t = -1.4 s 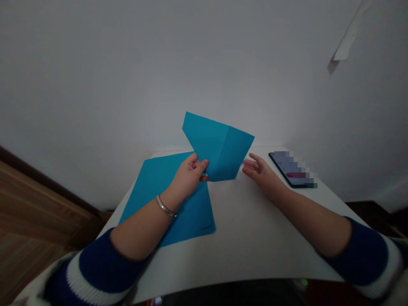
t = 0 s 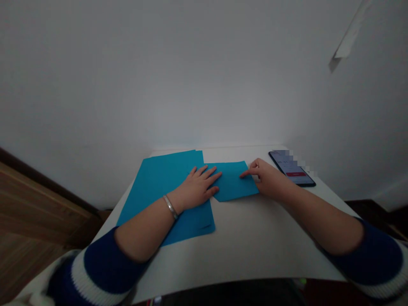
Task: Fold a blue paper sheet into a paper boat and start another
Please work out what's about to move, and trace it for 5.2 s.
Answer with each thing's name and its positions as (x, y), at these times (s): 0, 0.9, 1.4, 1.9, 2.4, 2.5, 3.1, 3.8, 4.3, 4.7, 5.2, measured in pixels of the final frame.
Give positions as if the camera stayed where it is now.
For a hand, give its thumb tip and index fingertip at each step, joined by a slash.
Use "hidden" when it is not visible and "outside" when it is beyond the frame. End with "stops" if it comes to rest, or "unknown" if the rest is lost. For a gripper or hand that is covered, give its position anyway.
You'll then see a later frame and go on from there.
left hand: (218, 188)/(222, 173) (225, 213)/(225, 175) (228, 209)/(225, 172) (229, 204)/(224, 173) (230, 207)/(227, 173) (230, 206)/(228, 174) (231, 202)/(226, 173) (231, 207)/(228, 175) (229, 206)/(227, 175) unknown
right hand: (255, 179)/(241, 177) (241, 182)/(244, 186) (237, 176)/(239, 177) (235, 179)/(238, 178) (235, 177)/(237, 176) (236, 178)/(237, 176) (236, 177)/(238, 176) (236, 180)/(235, 179) (234, 206)/(233, 208) (235, 199)/(242, 201) (236, 195)/(243, 196)

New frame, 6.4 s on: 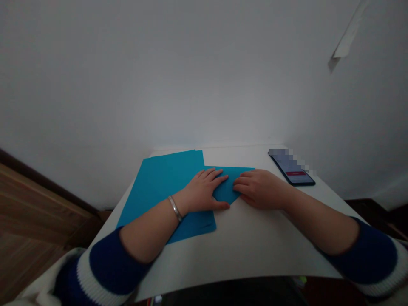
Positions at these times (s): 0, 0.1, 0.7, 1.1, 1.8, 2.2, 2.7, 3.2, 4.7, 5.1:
folded blue paper sheet: (228, 184) (227, 185) (230, 174) (229, 172) (229, 172) (230, 173) (229, 171) (231, 169) (233, 172) (229, 190)
left hand: (229, 208)/(227, 176) (229, 208)/(227, 176) (230, 189)/(226, 187) (229, 187)/(224, 189) (219, 176)/(221, 178) (215, 172)/(216, 173) (213, 170)/(214, 173) (223, 181)/(221, 183) (221, 192)/(226, 182) (212, 183)/(218, 180)
right hand: (241, 195)/(238, 193) (240, 194)/(240, 194) (244, 184)/(242, 186) (239, 185)/(236, 188) (250, 179)/(248, 180) (257, 176)/(256, 177) (254, 172)/(251, 169) (243, 184)/(240, 185) (244, 186)/(242, 187) (250, 196)/(235, 181)

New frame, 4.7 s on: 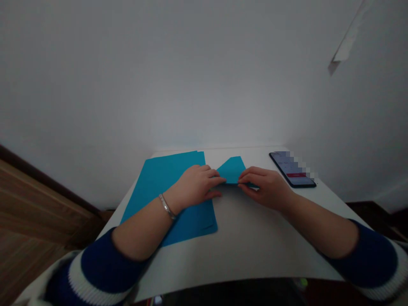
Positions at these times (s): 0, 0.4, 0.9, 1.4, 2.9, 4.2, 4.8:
folded blue paper sheet: (231, 172) (227, 190) stops
left hand: (219, 191)/(224, 181) (209, 183)/(216, 180) (220, 195)/(224, 182) (223, 208)/(228, 186) (219, 188)/(215, 183) (221, 192)/(218, 187) (218, 190)/(216, 185)
right hand: (242, 186)/(239, 187) (249, 196)/(233, 181) (244, 205)/(237, 190) (241, 205)/(232, 191) (242, 182)/(243, 181) (233, 192)/(235, 189) (233, 190)/(233, 185)

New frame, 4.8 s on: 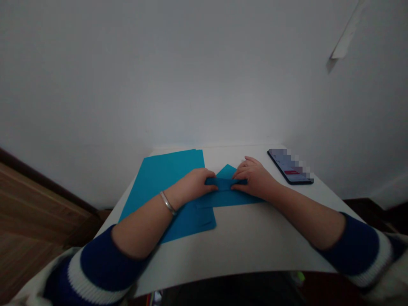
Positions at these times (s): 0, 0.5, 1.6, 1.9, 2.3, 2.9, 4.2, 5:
left hand: (217, 187)/(215, 183) (208, 193)/(207, 184) (221, 190)/(216, 178) (219, 189)/(216, 177) (219, 186)/(229, 174) (219, 188)/(228, 176) (213, 189)/(231, 187) (202, 194)/(213, 198)
right hand: (232, 188)/(232, 183) (234, 190)/(236, 184) (230, 188)/(233, 183) (231, 188)/(233, 178) (230, 187)/(232, 177) (238, 186)/(241, 176) (246, 175)/(246, 176) (242, 185)/(247, 179)

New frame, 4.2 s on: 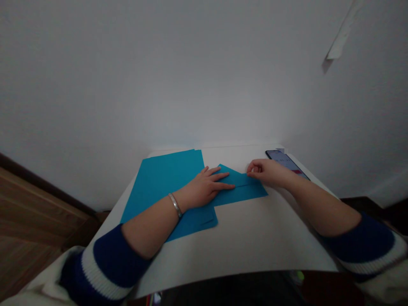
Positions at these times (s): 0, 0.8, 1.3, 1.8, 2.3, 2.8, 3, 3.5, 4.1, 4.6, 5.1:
folded blue paper sheet: (231, 183) (231, 187) (232, 184) (229, 183) (228, 164) (233, 168) (231, 171) (232, 171) (230, 184) (231, 180) (231, 181)
left hand: (217, 189)/(234, 187) (206, 194)/(216, 198) (212, 189)/(202, 193) (219, 182)/(214, 167) (213, 163)/(210, 164) (205, 167)/(210, 161) (205, 165)/(213, 161) (222, 186)/(229, 184) (214, 195)/(224, 190) (225, 199)/(225, 192) (222, 190)/(216, 192)
right hand: (249, 175)/(249, 176) (245, 184)/(249, 179) (249, 182)/(252, 175) (241, 182)/(242, 172) (248, 163)/(253, 149) (254, 167)/(248, 167) (250, 176)/(241, 174) (244, 182)/(235, 181) (247, 191)/(237, 189) (244, 191)/(236, 191) (243, 185)/(245, 184)

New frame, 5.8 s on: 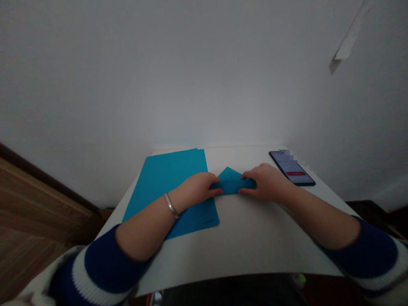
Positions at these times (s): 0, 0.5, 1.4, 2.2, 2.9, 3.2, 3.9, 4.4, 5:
left hand: (223, 192)/(217, 190) (224, 193)/(217, 191) (216, 194)/(211, 190) (210, 197)/(202, 193) (224, 193)/(218, 181) (226, 191)/(219, 184) (225, 187)/(217, 185) (227, 192)/(220, 187) (225, 192)/(221, 181)
right hand: (240, 189)/(242, 182) (234, 190)/(238, 190) (235, 191)/(232, 184) (236, 192)/(233, 184) (234, 191)/(231, 184) (230, 188)/(232, 186) (238, 192)/(237, 188) (239, 193)/(243, 193) (245, 193)/(255, 187)

